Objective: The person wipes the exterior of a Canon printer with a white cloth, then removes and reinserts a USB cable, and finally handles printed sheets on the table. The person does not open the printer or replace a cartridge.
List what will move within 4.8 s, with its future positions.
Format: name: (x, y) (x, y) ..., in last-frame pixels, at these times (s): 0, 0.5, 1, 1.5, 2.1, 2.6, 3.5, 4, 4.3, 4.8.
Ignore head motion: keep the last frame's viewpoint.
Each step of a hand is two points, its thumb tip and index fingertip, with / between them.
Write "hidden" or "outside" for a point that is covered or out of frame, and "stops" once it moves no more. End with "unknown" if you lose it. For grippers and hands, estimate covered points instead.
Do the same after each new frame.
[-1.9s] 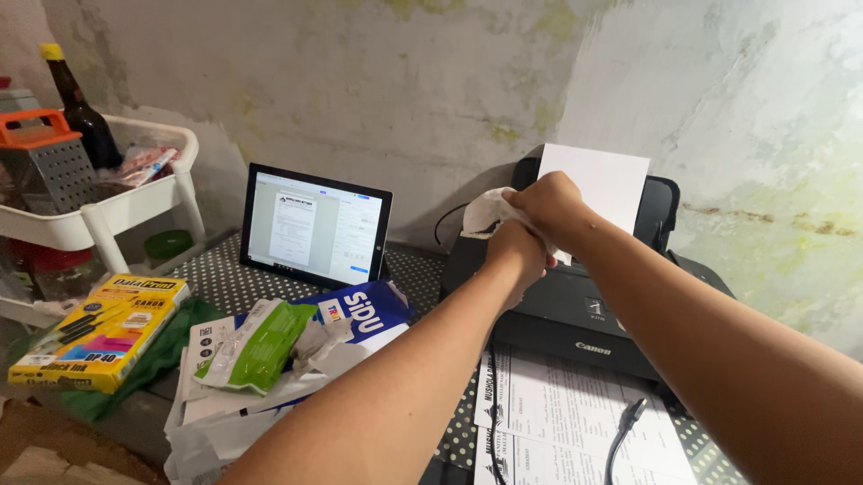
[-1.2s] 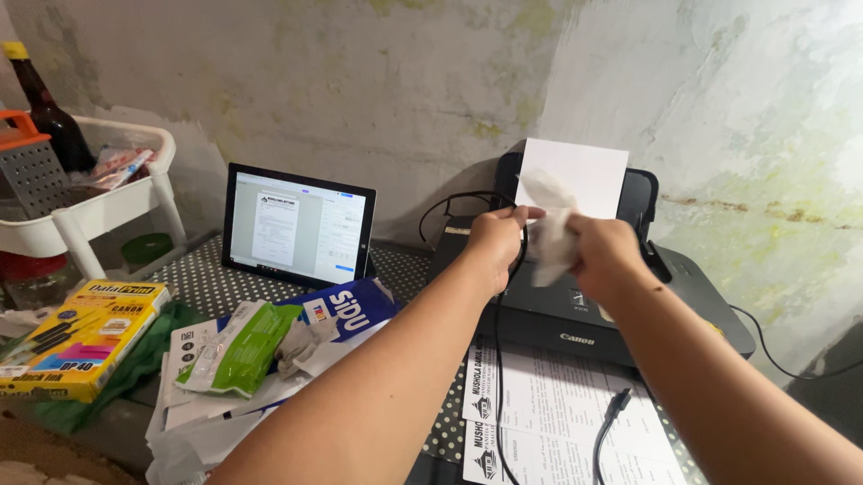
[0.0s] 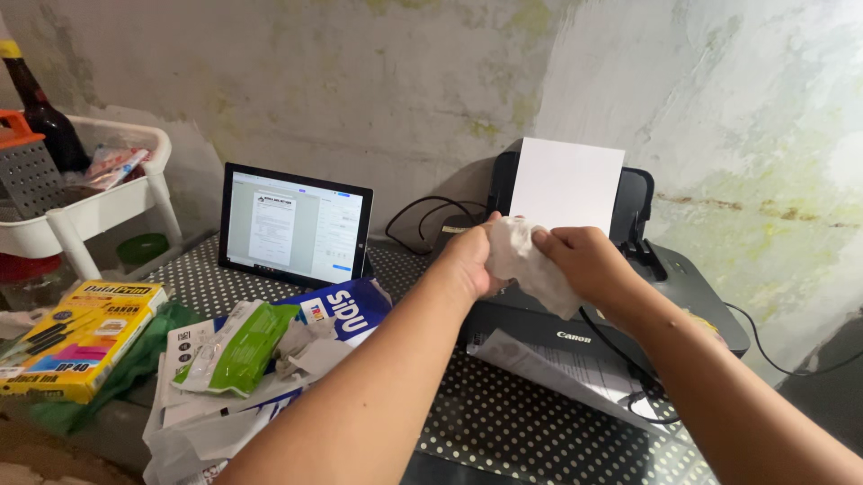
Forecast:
white cleaning cloth: (526, 265) (558, 294) (623, 303) (619, 286) (711, 300) (746, 285) (716, 203) (664, 242) (692, 308) (620, 258)
black USB cable: (600, 334) (510, 243) (503, 264) (544, 279) (435, 258) (557, 212) (624, 162) (546, 267) (572, 253) (556, 214)
left hand: (497, 213)/(522, 224) (467, 216)/(472, 222) (434, 202)/(451, 212) (518, 261)/(542, 274) (431, 247)/(430, 250) (434, 218)/(446, 228) (534, 218)/(560, 231) (502, 208)/(513, 217) (456, 207)/(462, 211) (445, 221)/(462, 226)
right hand: (538, 234)/(535, 268) (563, 267)/(560, 298) (631, 273)/(619, 296) (641, 261)/(620, 282) (739, 281)/(725, 288) (768, 272)/(762, 285) (685, 184)/(648, 211) (606, 269)/(566, 279) (656, 316)/(637, 321) (623, 243)/(611, 238)

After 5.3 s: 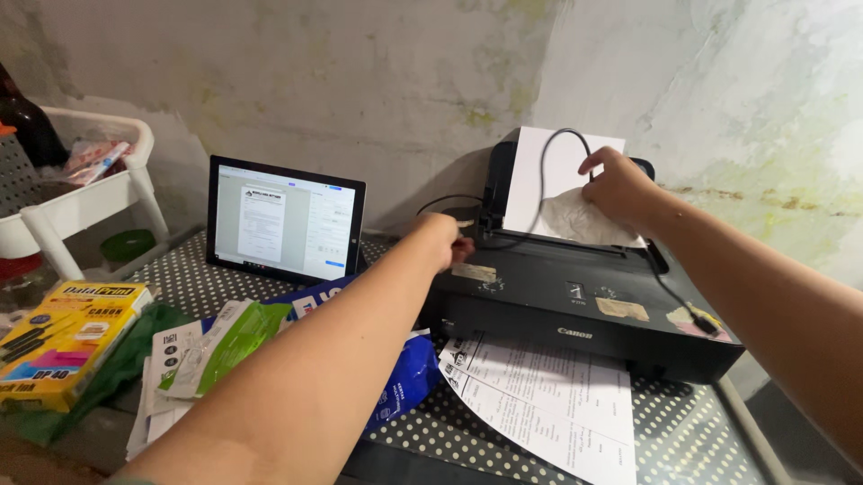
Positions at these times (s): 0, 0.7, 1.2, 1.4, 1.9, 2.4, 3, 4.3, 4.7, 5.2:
white cleaning cloth: (583, 218) (598, 191) (554, 272) (525, 269) (527, 197) (547, 238) (508, 296) (593, 208) (522, 256) (516, 240)
black USB cable: (542, 182) (563, 105) (488, 185) (466, 198) (500, 251) (407, 166) (463, 231) (449, 234) (471, 236) (491, 206)
left hand: (449, 223)/(459, 230) (433, 221)/(427, 237) (452, 163)/(453, 176) (470, 166)/(477, 180) (473, 179)/(469, 201) (365, 157)/(377, 172) (468, 184)/(462, 183) (486, 204)/(479, 228) (498, 209)/(501, 208) (485, 182)/(481, 176)
right hand: (586, 194)/(584, 172) (609, 167)/(617, 154) (527, 248)/(521, 253) (491, 251)/(480, 254) (530, 167)/(517, 169) (556, 214)/(538, 221) (493, 272)/(484, 275) (602, 176)/(584, 185) (487, 226)/(495, 228) (517, 204)/(519, 203)

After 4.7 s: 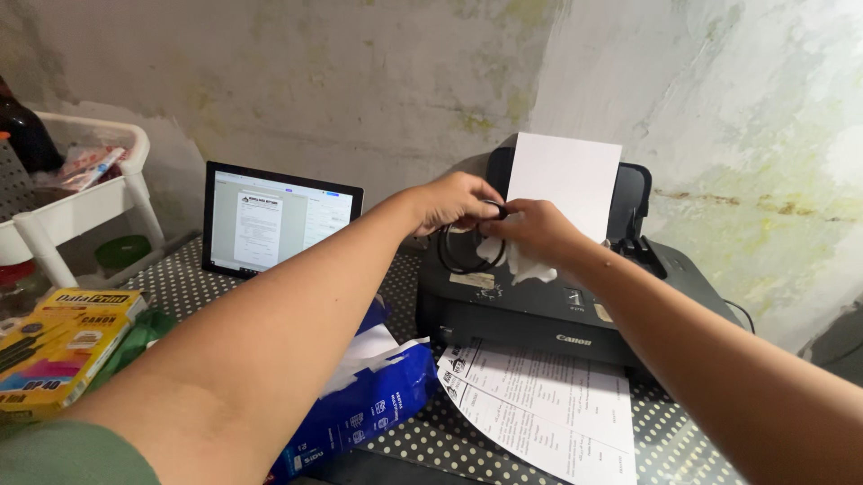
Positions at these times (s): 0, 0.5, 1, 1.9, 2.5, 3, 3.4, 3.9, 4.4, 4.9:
white cleaning cloth: (520, 260) (514, 243) (549, 261) (551, 275) (529, 274) (535, 275) (574, 272) (619, 281) (736, 280) (656, 259)
black USB cable: (469, 240) (490, 209) (533, 226) (524, 210) (500, 217) (504, 213) (527, 213) stops
left hand: (496, 212)/(499, 211) (483, 185)/(479, 180) (533, 283)/(528, 237) (523, 271)/(528, 229) (515, 266)/(507, 217) (512, 269)/(506, 248) (554, 266)/(537, 233) (595, 296)/(574, 266) (522, 257)/(495, 235) (560, 257)/(568, 232)
right hand: (485, 229)/(493, 231) (515, 208)/(517, 206) (563, 240)/(560, 245) (549, 258)/(549, 245) (532, 265)/(522, 232) (539, 268)/(527, 233) (591, 260)/(601, 244) (643, 313)/(636, 295) (745, 297)/(751, 295) (663, 280)/(665, 268)

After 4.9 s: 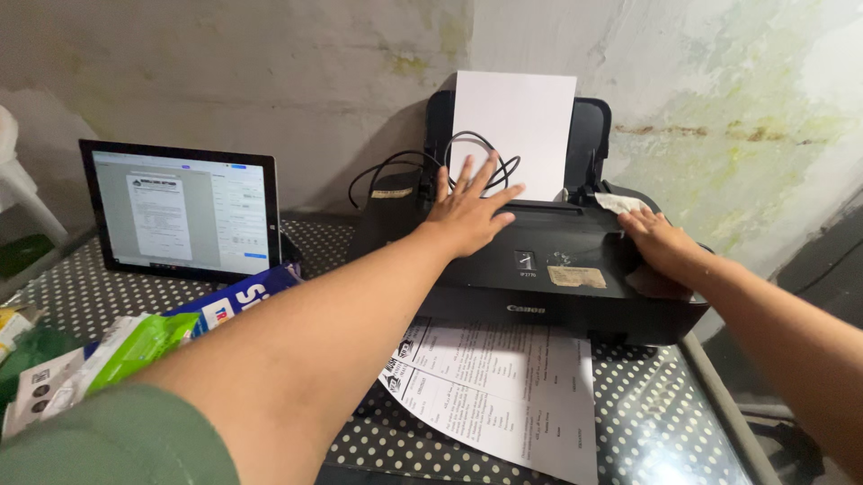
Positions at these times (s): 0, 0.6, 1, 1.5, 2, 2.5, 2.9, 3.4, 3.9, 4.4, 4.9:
white cleaning cloth: (620, 205) (653, 225) (639, 241) (599, 347) outside stops
printed paper sheets: (499, 391) (499, 391) (499, 391) (499, 391) (500, 365) (499, 369) (536, 411) (567, 323) (543, 321) (537, 314) (503, 319)
left hand: (509, 217)/(517, 187) (435, 201)/(416, 195) (450, 196)/(430, 190) (450, 317)/(436, 298) (401, 325)/(393, 321) (411, 330)/(410, 334) (436, 382)/(434, 390) (453, 364)/(459, 333) (450, 331)/(443, 309) (438, 336)/(434, 309) (367, 296)/(351, 284)
right hand: (628, 227)/(630, 212) (668, 241)/(672, 245) (672, 237)/(671, 224) (632, 321)/(622, 314) (601, 370)/(612, 383) (577, 366)/(578, 372) (631, 424)/(610, 403) (668, 379)/(654, 359) (620, 362)/(620, 331) (607, 356)/(604, 341) (584, 375)/(577, 364)

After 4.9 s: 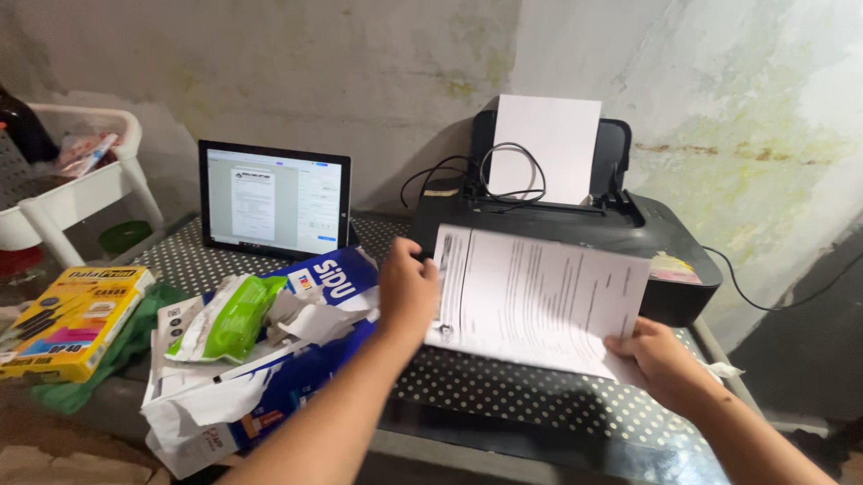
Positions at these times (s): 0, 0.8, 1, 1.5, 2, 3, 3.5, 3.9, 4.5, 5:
white cleaning cloth: (721, 370) (721, 370) (721, 370) (687, 361) (570, 321) (268, 334) (146, 359) (77, 374) outside outside
printed paper sheets: (537, 299) (515, 356) (527, 348) stops
dirty crumpled wipe: (286, 311) (382, 221) (489, 281) (503, 344) (507, 335) (317, 291) (212, 304) (147, 312) outside outside
left hand: (430, 262)/(417, 252) (369, 242)/(369, 227) (469, 294)/(475, 282) (498, 350)/(494, 325) (491, 336)/(503, 334) (93, 367)/(97, 366) outside outside outside outside
right hand: (609, 345)/(603, 338) (604, 378)/(618, 331) (590, 373)/(593, 344) (648, 367)/(647, 335) (574, 321)/(577, 320) (334, 287)/(324, 293) (254, 323)/(236, 319) (190, 336)/(176, 313) (46, 470)/(49, 458) outside

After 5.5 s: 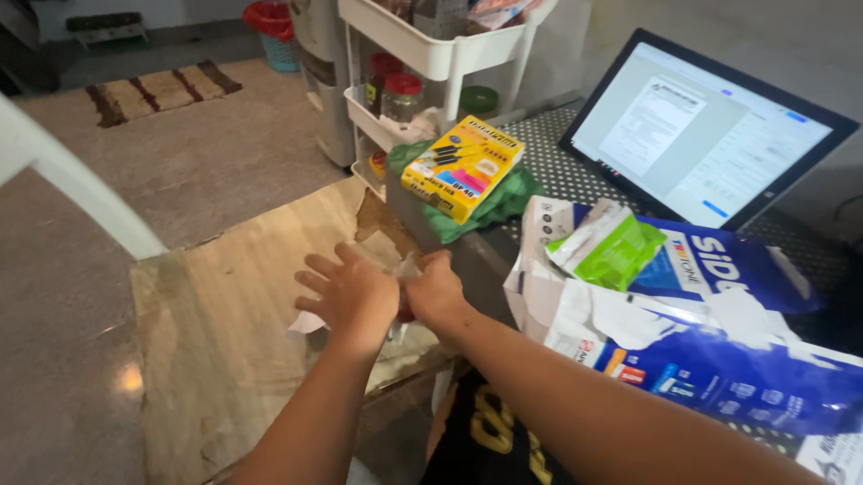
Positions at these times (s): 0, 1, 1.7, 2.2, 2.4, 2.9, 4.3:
white cleaning cloth: (407, 273) (429, 311) stops
printed paper sheets: (836, 458) (836, 458) (836, 458) (836, 458) (836, 458) outside outside
crumpled white tissue: (313, 323) (353, 308) stops
blue SiDU paper pack: (681, 317) (685, 329) (672, 304) stops
green wet wipes pack: (607, 244) (621, 253) (637, 224) (623, 219) (623, 219) (623, 219) hidden
left hand: (375, 268)/(335, 246) (635, 248)/(565, 198) (639, 223)/(609, 195) (793, 273)/(778, 246) outside/(854, 374) (856, 442)/(811, 405) (738, 277)/(736, 238)
right hand: (402, 283)/(427, 263) (724, 372)/(767, 335) (660, 326)/(730, 328) outside outside outside outside

